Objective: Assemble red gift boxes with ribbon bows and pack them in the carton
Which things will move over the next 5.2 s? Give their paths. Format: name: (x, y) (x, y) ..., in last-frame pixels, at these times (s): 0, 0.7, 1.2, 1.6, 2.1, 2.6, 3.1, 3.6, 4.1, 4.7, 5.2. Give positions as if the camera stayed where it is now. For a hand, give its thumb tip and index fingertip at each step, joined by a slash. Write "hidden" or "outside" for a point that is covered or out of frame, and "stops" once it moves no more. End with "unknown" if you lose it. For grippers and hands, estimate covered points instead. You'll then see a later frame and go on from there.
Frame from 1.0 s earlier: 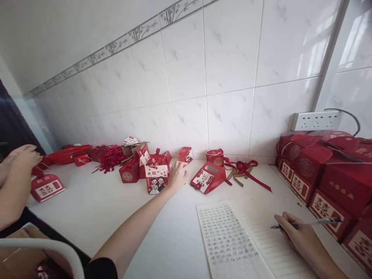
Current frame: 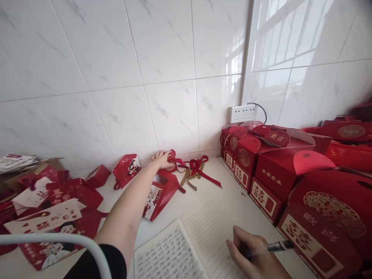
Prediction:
red gift box with ribbon bow and gold rope handles: (169, 161) (192, 192) hidden hidden hidden hidden hidden hidden hidden hidden hidden
clear pen with black grip: (264, 250) (297, 271) hidden hidden hidden hidden hidden hidden hidden hidden hidden
left hand: (174, 166)/(171, 152) (190, 205)/(165, 162) unknown
right hand: (227, 239)/(243, 257) (261, 216)/(250, 223) unknown

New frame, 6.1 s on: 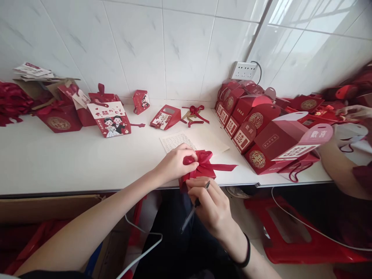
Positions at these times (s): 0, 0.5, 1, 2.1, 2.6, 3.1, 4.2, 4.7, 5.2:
clear pen with black grip: (194, 210) (241, 191) (220, 149) hidden hidden hidden (224, 149) stops
left hand: (197, 164)/(197, 164) (199, 163)/(198, 164) (197, 163)/(196, 164) (197, 164)/(195, 164) (187, 155)/(183, 154) (185, 154)/(180, 160) (179, 152)/(179, 153) (184, 152)/(182, 150) (188, 155)/(176, 166)
right hand: (198, 188)/(190, 196) (226, 155)/(226, 154) (222, 140)/(217, 139) (202, 151)/(207, 152) (206, 159)/(202, 149) (205, 154)/(210, 162) (206, 157)/(209, 167) (208, 157)/(212, 168) (206, 154)/(211, 165)

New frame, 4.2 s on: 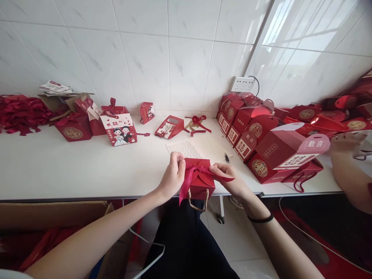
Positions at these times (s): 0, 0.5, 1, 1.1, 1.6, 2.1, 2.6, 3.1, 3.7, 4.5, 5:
left hand: (183, 160)/(183, 161) (188, 161)/(186, 158) (191, 163)/(181, 174) (192, 164)/(181, 174) (190, 162)/(190, 166) (192, 162)/(190, 168) (192, 161)/(189, 168) (192, 161)/(188, 169) stops
right hand: (209, 165)/(212, 175) (211, 165)/(215, 176) (209, 163)/(214, 173) (210, 161)/(215, 174) (208, 163)/(215, 172) (208, 162)/(209, 168) (208, 164)/(214, 173) (211, 166)/(214, 175) (213, 164)/(216, 173) (213, 166)/(217, 175) (212, 166)/(216, 176)

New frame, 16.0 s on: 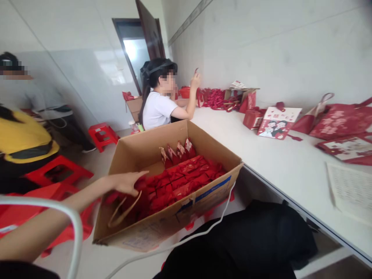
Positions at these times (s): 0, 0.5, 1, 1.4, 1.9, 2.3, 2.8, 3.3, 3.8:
open lined notebook: (353, 194) (353, 194) (353, 194) outside outside outside outside stops

